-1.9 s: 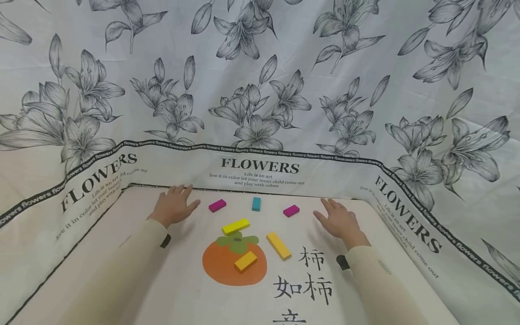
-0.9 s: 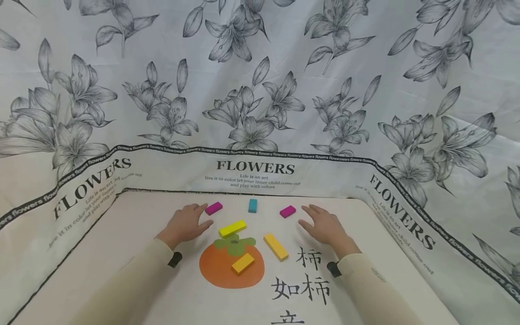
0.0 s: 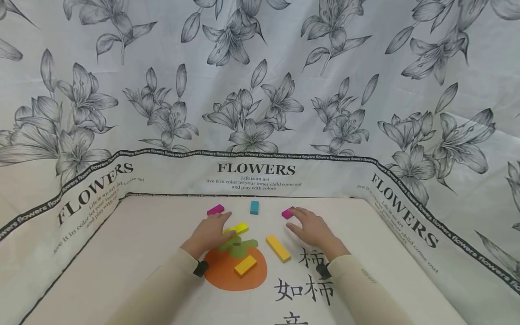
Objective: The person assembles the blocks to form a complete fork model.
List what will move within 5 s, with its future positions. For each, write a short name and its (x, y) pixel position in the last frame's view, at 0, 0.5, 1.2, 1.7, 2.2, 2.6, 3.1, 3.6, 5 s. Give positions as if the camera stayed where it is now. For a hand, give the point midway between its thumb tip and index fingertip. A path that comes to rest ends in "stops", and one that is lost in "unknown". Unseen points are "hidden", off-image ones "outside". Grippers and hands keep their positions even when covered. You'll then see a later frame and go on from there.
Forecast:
long orange-yellow block: (279, 248) (279, 248) (279, 248) (279, 248) (279, 248) (280, 248) (279, 247) (280, 248) (267, 240)
left hand: (241, 223) (252, 233) (265, 240) (272, 244) (279, 248) (285, 254) (292, 256) (291, 253) (273, 251)
right hand: (296, 217) (290, 220) (286, 225) (283, 230) (282, 233) (283, 236) (281, 235) (281, 237) (276, 232)

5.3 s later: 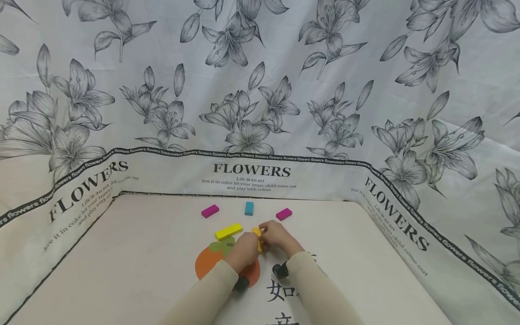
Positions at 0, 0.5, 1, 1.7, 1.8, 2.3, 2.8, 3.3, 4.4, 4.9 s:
long lemon-yellow block: (228, 231) (228, 231) (228, 231) (231, 230) (231, 230) (231, 229) (232, 226) (235, 223) (244, 223) (247, 223)
left hand: (264, 248) (262, 248) (261, 249) (240, 234) (238, 235) (232, 235) (233, 232) (236, 228) (244, 223) unknown
right hand: (267, 233) (265, 232) (264, 235) (261, 242) stops

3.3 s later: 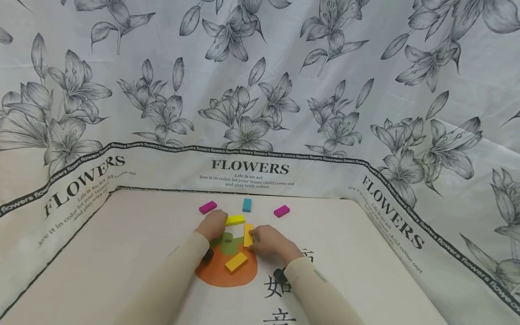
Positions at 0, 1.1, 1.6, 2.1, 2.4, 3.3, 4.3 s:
long lemon-yellow block: (233, 220) (242, 220) (245, 220) (248, 220) stops

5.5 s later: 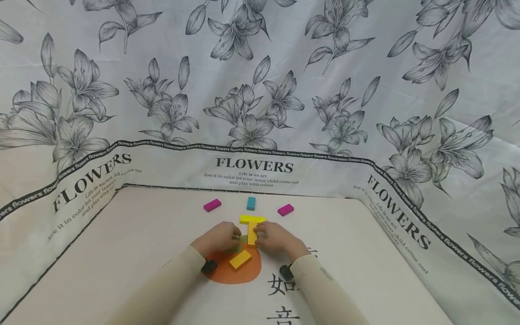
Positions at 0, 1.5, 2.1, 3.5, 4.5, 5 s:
short orange-yellow block: (240, 259) (242, 262) (247, 258) (252, 255) stops
left hand: (249, 240) (253, 263) (258, 260) (264, 259) stops

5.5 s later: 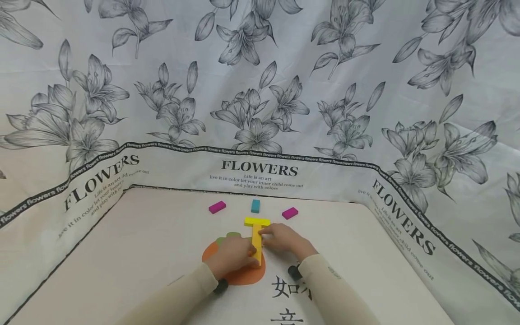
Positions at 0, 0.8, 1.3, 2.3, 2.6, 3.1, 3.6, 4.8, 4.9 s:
magenta block: (290, 213) (290, 213) (288, 213) (289, 212) (290, 212) (289, 212) (287, 212) (275, 213) (274, 213)
right hand: (268, 238) (284, 224) (291, 218) (298, 218) (298, 218) (299, 218) (296, 216) (284, 214) (284, 213)

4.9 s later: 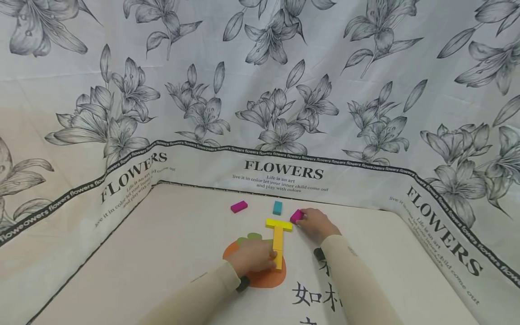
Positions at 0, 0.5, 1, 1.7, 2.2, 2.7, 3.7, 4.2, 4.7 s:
right hand: (307, 217) (304, 217) (303, 218) (302, 218) (302, 218) (299, 215) (289, 206) (285, 207) (284, 209)

